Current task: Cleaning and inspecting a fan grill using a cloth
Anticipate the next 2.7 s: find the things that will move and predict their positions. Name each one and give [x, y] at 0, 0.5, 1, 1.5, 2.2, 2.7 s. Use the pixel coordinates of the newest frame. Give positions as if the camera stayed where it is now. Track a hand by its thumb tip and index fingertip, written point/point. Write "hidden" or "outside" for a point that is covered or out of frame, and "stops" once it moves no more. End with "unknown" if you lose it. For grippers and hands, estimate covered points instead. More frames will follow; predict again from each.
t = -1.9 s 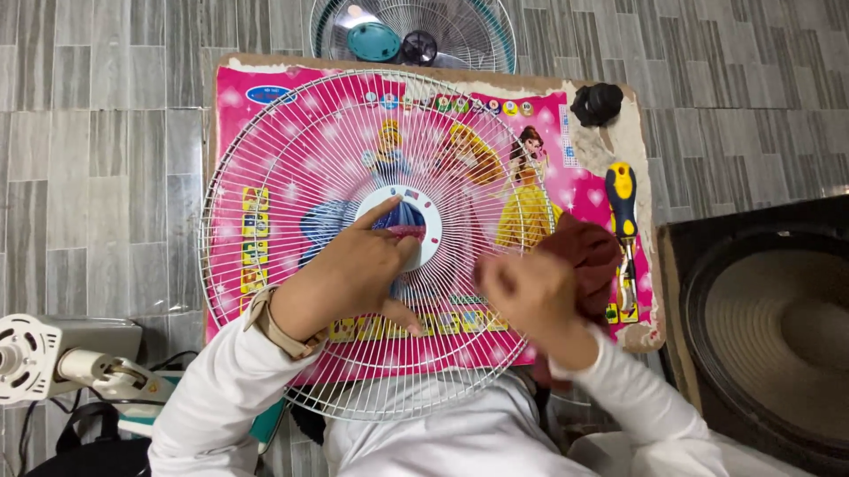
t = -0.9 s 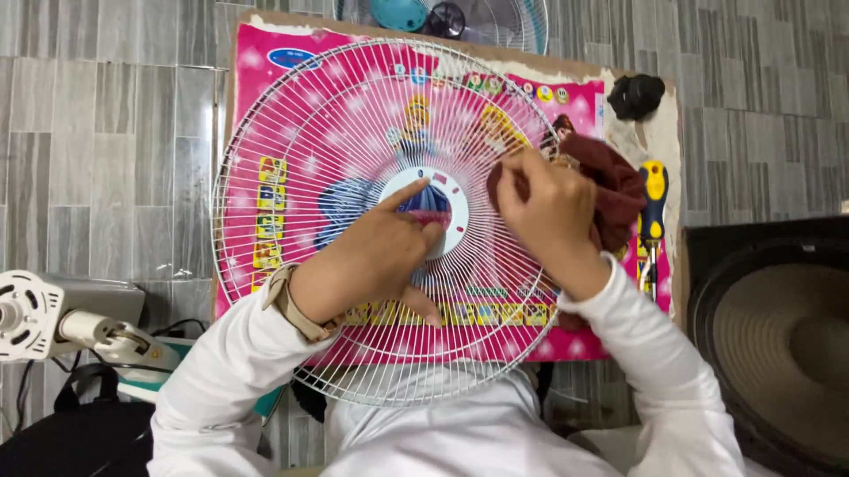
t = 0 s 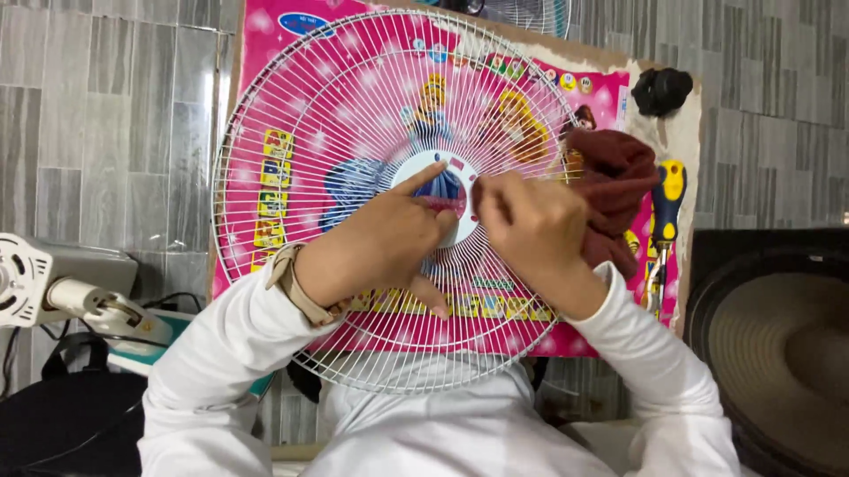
maroon cloth: [610, 192] [618, 197] [591, 225] [620, 218] [613, 203] [612, 203]
left hand: [445, 322]/[432, 231] [432, 324]/[439, 231] [428, 326]/[434, 232] [405, 317]/[429, 228] [427, 317]/[410, 241] [429, 313]/[412, 240]
right hand: [495, 187]/[495, 193] [519, 190]/[522, 196] [482, 269]/[480, 280] [563, 248]/[569, 244] [502, 241]/[502, 227] [513, 248]/[515, 243]

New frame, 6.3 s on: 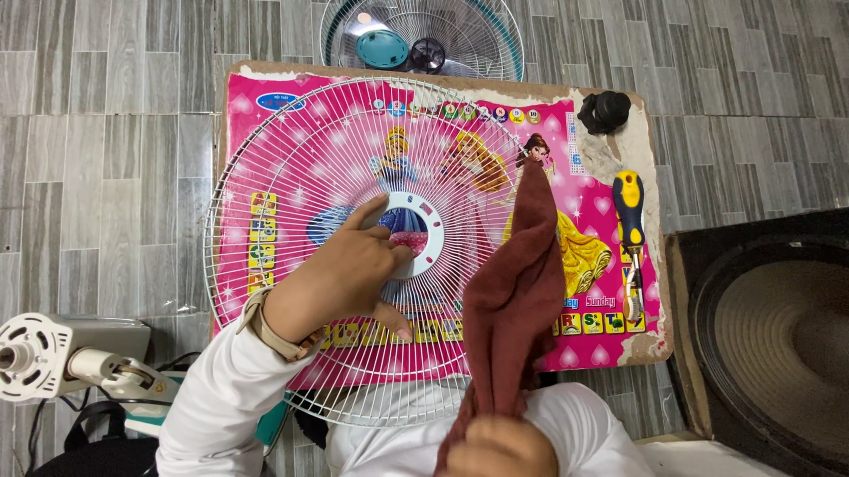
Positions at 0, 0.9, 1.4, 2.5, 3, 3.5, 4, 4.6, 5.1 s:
maroon cloth: [512, 302] [563, 275] [571, 274] [570, 275] [577, 266] [574, 265] [586, 251] [596, 250] [575, 263]
left hand: [401, 346]/[394, 269] [399, 329]/[383, 267] [399, 328]/[379, 270] [396, 326]/[378, 268] [396, 331]/[375, 267] [409, 336]/[390, 263] [408, 338]/[391, 268] [406, 348]/[394, 267] [400, 349]/[389, 266]
right hand: [459, 468]/[453, 460] [449, 322]/[452, 326] [483, 298]/[484, 301] [481, 306]/[483, 297] [486, 291]/[491, 308] [459, 295]/[474, 319] [480, 235]/[489, 248] [511, 214]/[508, 210] [465, 269]/[462, 265]

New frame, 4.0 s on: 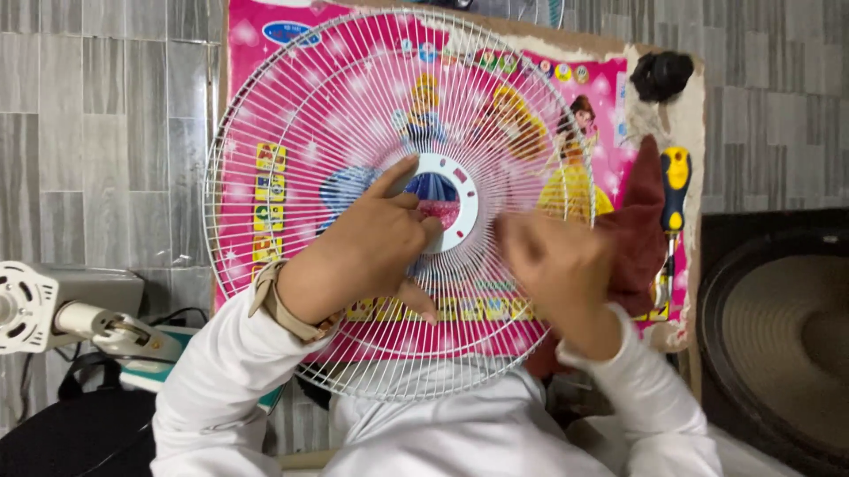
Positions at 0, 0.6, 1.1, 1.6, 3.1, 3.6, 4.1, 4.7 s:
white wire fan grill: [411, 204] [416, 206] [409, 207] [412, 208] [407, 224] [406, 217] [413, 216] [411, 209]
maroon cloth: [633, 245] [640, 243] [617, 257] [639, 244] [617, 255] [623, 250] [625, 262] [608, 266]
left hand: [425, 321]/[411, 245] [423, 332]/[415, 245] [417, 332]/[410, 243] [421, 332]/[414, 248] [411, 325]/[400, 251] [407, 325]/[399, 250] [424, 332]/[416, 237] [408, 324]/[415, 237]
right hand: [513, 218]/[522, 233] [547, 196]/[545, 191] [492, 253]/[490, 248] [534, 205]/[538, 198] [498, 235]/[509, 228] [530, 256]/[539, 249] [509, 247]/[522, 248] [439, 312]/[447, 320]

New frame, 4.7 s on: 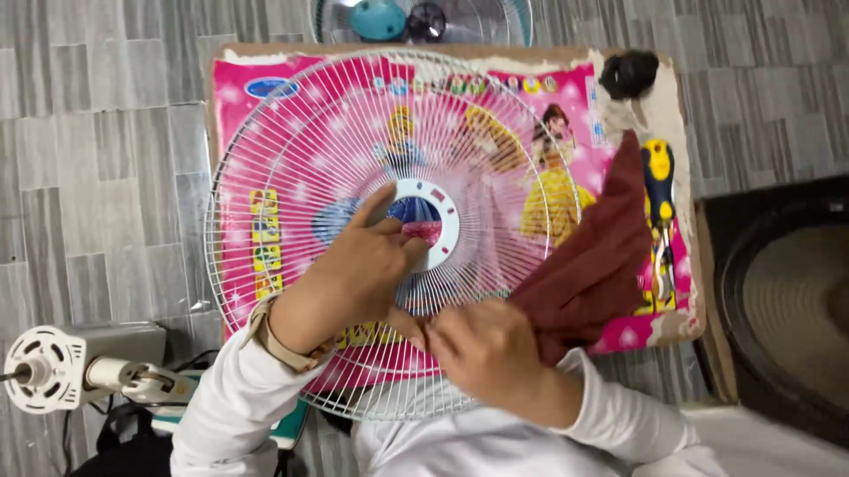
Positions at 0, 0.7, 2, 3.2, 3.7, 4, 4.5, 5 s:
white wire fan grill: [401, 231] [380, 245] [383, 238] [396, 206] [387, 222] [387, 215] [392, 240] [402, 264]
maroon cloth: [593, 265] [584, 306] [613, 271] [625, 205] [613, 209] [612, 222] [615, 240] [623, 238]
left hand: [410, 342]/[407, 257] [381, 333]/[415, 242] [420, 337]/[406, 257] [445, 341]/[425, 220] [433, 349]/[421, 222] [426, 343]/[420, 220] [416, 356]/[422, 244] [453, 394]/[418, 258]
right hand: [437, 327]/[445, 334] [430, 366]/[443, 372] [513, 276]/[517, 280] [503, 283]/[501, 276] [494, 249]/[477, 234] [459, 269]/[467, 257] [467, 261]/[472, 251] [490, 252]/[495, 224]

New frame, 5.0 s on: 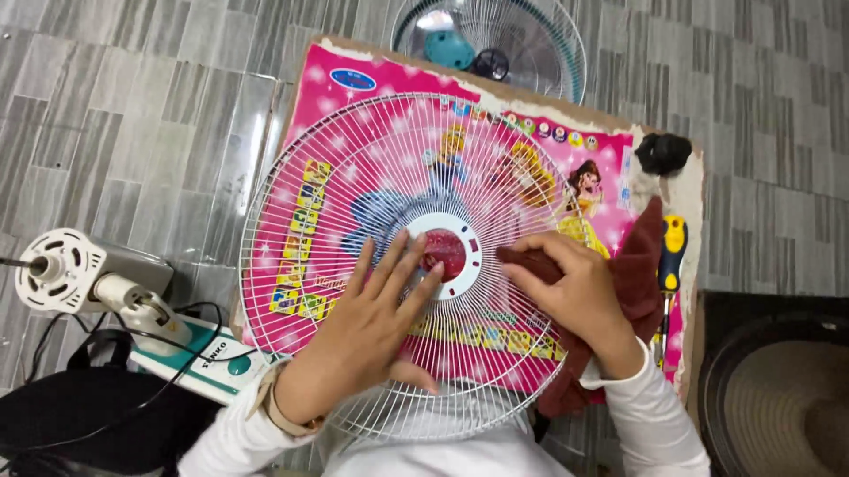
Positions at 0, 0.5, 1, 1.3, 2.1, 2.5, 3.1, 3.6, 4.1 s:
white wire fan grill: [424, 262] [430, 252] [427, 250] [429, 251] [415, 223] [418, 225] [423, 229] [437, 243] [440, 245]
maroon cloth: [634, 291] [621, 281] [610, 283] [612, 287] [591, 323] [604, 325] [622, 309] [620, 324] [628, 320]
left hand: [440, 398]/[440, 261] [454, 371]/[445, 265] [453, 366]/[441, 265] [456, 378]/[439, 260] [329, 315]/[360, 174] [460, 361]/[434, 259] [466, 369]/[441, 286] [447, 391]/[442, 305] [460, 377]/[456, 301]
right hand: [506, 274]/[518, 250] [499, 278]/[503, 280] [478, 314]/[479, 310] [482, 315]/[481, 312] [427, 373]/[431, 360] [451, 374]/[457, 359] [538, 313]/[546, 298] [503, 357]/[505, 343] [527, 334]/[527, 329]

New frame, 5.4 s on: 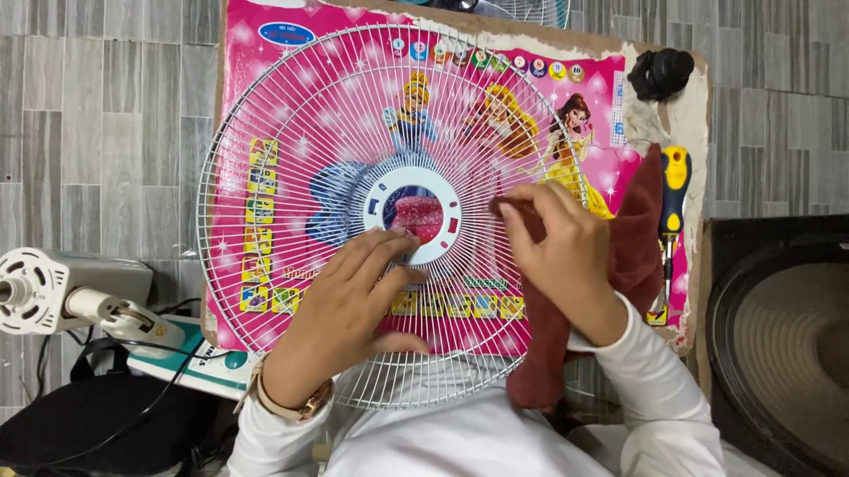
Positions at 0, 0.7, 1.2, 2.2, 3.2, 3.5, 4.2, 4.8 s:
maroon cloth: [624, 265] [623, 261] [625, 264] [631, 272] [642, 267] [635, 265] [627, 260] [620, 257]
left hand: [437, 355]/[421, 277] [437, 352]/[420, 276] [442, 365]/[432, 254] [389, 362]/[431, 241] [453, 339]/[438, 233] [452, 337]/[434, 234] [449, 329]/[435, 232] [445, 324]/[431, 227]
right hand: [508, 210]/[512, 195] [515, 206]/[519, 194] [522, 239]/[532, 223] [498, 321]/[503, 314] [550, 241]/[554, 230] [533, 229]/[540, 216] [509, 226]/[517, 212] [505, 266]/[503, 261]

